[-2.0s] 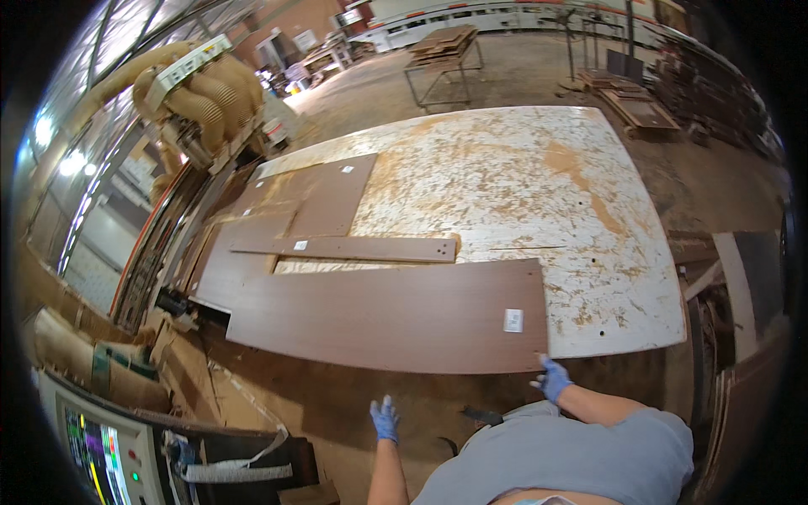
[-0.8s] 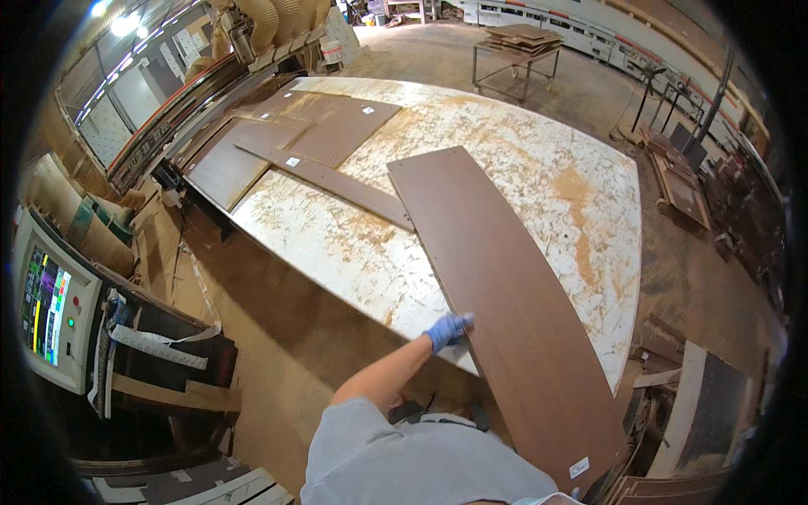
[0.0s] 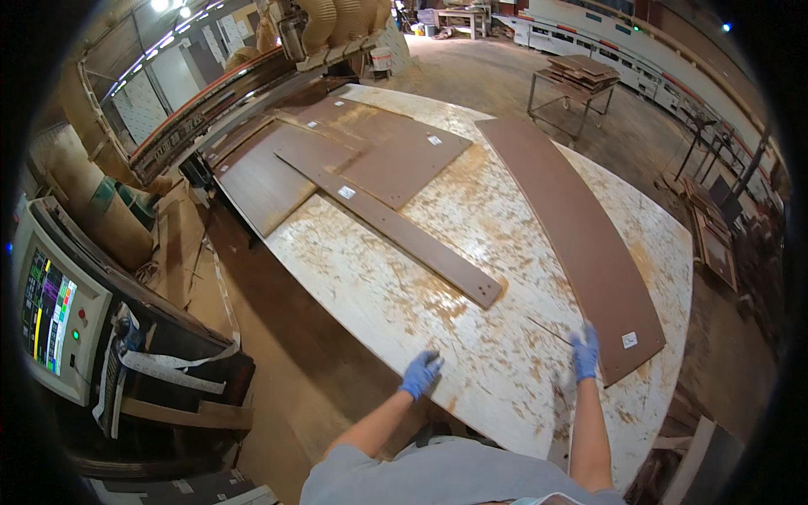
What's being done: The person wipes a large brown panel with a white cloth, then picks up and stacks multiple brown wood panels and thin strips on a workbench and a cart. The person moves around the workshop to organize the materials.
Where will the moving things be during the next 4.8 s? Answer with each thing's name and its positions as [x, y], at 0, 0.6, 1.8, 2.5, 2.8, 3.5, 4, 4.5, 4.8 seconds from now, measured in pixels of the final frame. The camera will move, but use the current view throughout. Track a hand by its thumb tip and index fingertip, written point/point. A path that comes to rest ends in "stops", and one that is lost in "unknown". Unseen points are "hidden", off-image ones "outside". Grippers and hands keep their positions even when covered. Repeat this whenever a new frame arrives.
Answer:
long brown wood panel: [574, 227] [583, 243] [583, 243] [583, 243] [583, 243] [583, 243] [583, 243] [593, 242] [620, 241]
narrow brown strip with drilled holes: [385, 225] [409, 244] [688, 494] [729, 425] [732, 407] [724, 402] [724, 402] hidden hidden
left hand: [443, 360]/[437, 354] [435, 347]/[430, 340] [650, 466]/[658, 449] [642, 442]/[651, 426] [642, 438]/[651, 417] [638, 433]/[641, 413] [590, 376]/[571, 376] [606, 355]/[588, 358] [666, 336]/[654, 337]
right hand: [572, 335]/[586, 322] [484, 344]/[504, 314] outside [706, 439]/[706, 439] [717, 408]/[714, 414] [722, 398]/[717, 401] [679, 353]/[677, 347] [660, 321]/[655, 307] [677, 284]/[675, 279]

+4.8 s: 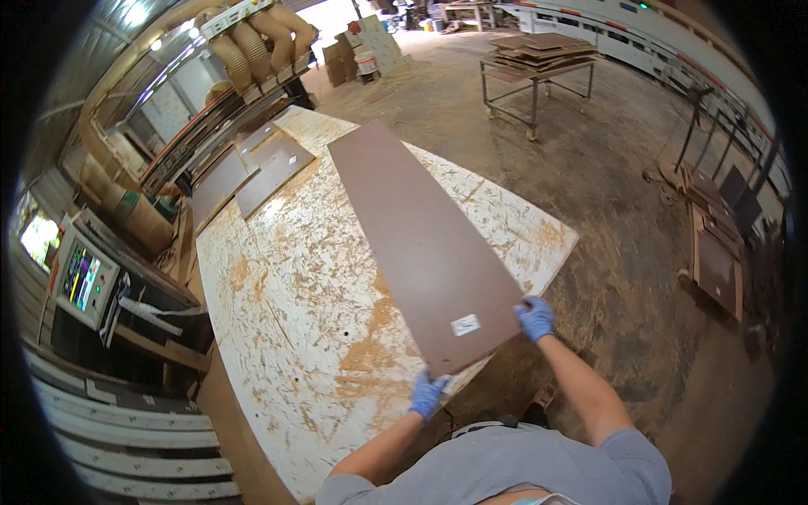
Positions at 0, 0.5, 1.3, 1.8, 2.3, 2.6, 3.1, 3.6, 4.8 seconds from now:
long brown wood panel: [417, 240] [514, 242] [573, 165] [578, 117] [576, 84] [584, 74] [579, 63] [561, 55] [533, 45]
left hand: [450, 374]/[441, 369] [560, 322]/[555, 324] [537, 178]/[540, 181] [552, 129]/[552, 133] [552, 78]/[552, 83] [568, 67]/[566, 72] [575, 58]/[575, 62] [574, 45]/[577, 50] [544, 44]/[535, 43]
right hand: [519, 307]/[527, 298] [606, 241]/[610, 247] [633, 134]/[638, 141] [615, 88]/[619, 94] [625, 83]/[628, 87] [632, 76]/[634, 81] [614, 58]/[618, 62] [588, 33]/[591, 37] [559, 45]/[554, 41]

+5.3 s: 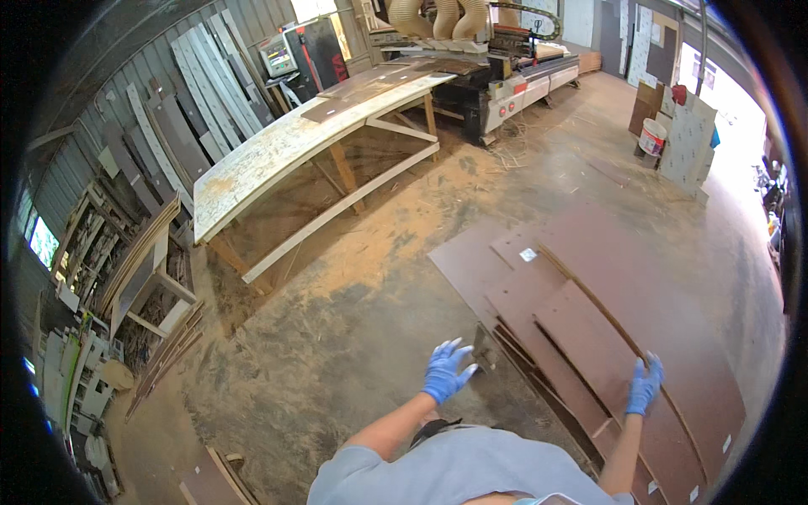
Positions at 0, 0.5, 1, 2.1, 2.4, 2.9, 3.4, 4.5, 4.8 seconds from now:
large wide brown wood panel: [351, 96] [351, 96] [351, 96] [351, 96] [351, 96] [347, 105] [355, 111] [364, 110] [352, 113]
left hand: [475, 364]/[470, 346] [386, 311]/[380, 300] [330, 250]/[326, 251] [319, 146]/[316, 146] [315, 137]/[310, 136] [308, 126]/[303, 125] [310, 120]/[304, 120] [311, 134]/[306, 137] [294, 143]/[289, 145]
right hand: [641, 361]/[649, 355] [430, 267]/[432, 257] [370, 217]/[373, 217] [343, 131]/[346, 132] [330, 127]/[333, 123] [330, 127]/[336, 123] [332, 124]/[338, 122] [366, 121]/[369, 129] [352, 127]/[355, 134]

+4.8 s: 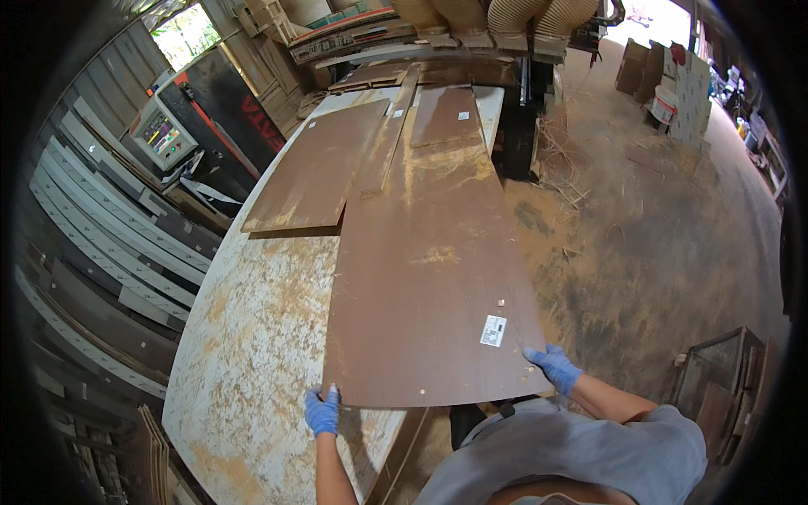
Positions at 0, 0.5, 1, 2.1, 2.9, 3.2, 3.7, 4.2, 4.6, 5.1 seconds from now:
large wide brown wood panel: [429, 259] [451, 333] [495, 405] [549, 419] [691, 470] [729, 455] hidden hidden hidden hidden
left hand: [333, 390]/[319, 393] [360, 457]/[351, 451] outside/[416, 501] [431, 414]/[453, 407] [623, 364]/[626, 363] [712, 374]/[703, 367] [697, 389]/[696, 375] [540, 441]/[526, 432] [443, 438]/[433, 429] [355, 395]/[339, 387]
right hand: [525, 351]/[523, 351] [578, 416]/[579, 409] [628, 486]/[634, 463] outside unknown

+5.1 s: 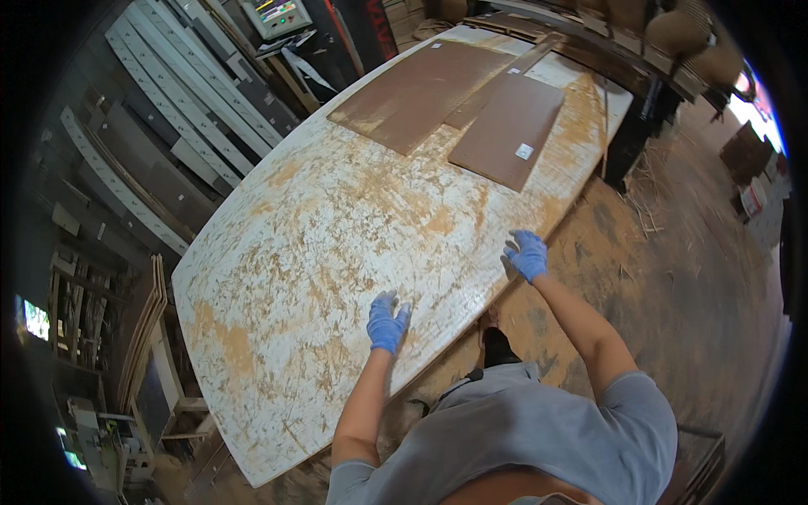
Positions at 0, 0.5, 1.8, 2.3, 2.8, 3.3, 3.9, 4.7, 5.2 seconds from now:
medium rectangular brown wood panel: [417, 92] [417, 92] [423, 113] [432, 112] [447, 131] [449, 120] [446, 171] [496, 258] [601, 437]
small brown wood panel: [509, 130] [513, 122] [556, 146] [556, 146] [561, 142] [561, 109] stops
left hand: [406, 306]/[393, 292] [393, 214]/[377, 209] [380, 224]/[358, 216] [354, 220]/[339, 222] [365, 203]/[352, 203] [366, 200]/[351, 200] [375, 286]/[367, 281] [442, 369]/[443, 361] [484, 399]/[493, 393]
right hand: [508, 251]/[514, 234] [472, 165]/[473, 151] [329, 130]/[331, 117] [358, 206]/[354, 196] [532, 182]/[539, 163] [507, 197]/[522, 188] [537, 242]/[544, 248] [539, 366]/[541, 356] outside

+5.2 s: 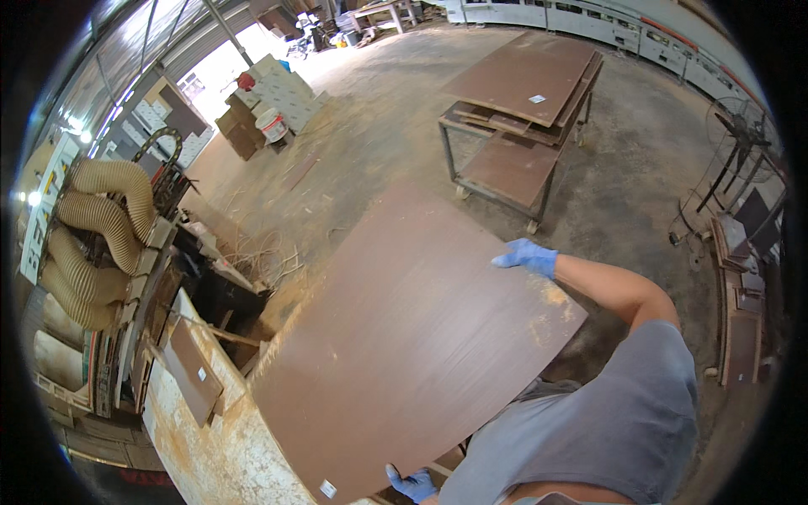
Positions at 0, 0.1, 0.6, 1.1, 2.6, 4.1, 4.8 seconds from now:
medium rectangular brown wood panel: [410, 341] [444, 304] [575, 167] [553, 114] hidden hidden hidden
small brown wood panel: [192, 370] [192, 370] [192, 370] [192, 370] [192, 370] [193, 356] [223, 396]
thin brown wood strip: [171, 362] [171, 362] [171, 362] [171, 362] [171, 362] [166, 357] [281, 464]
left hand: [389, 464]/[395, 449] [395, 432]/[399, 416] [486, 191]/[491, 189] [469, 231]/[469, 230] [392, 399]/[391, 403] [237, 397]/[229, 410] [429, 355]/[446, 390]
right hand: [498, 263]/[494, 258] [554, 241]/[546, 240] [673, 254]/[665, 252] [543, 162]/[541, 169] [343, 327]/[339, 324] [201, 336]/[206, 344] [227, 375]/[230, 378]

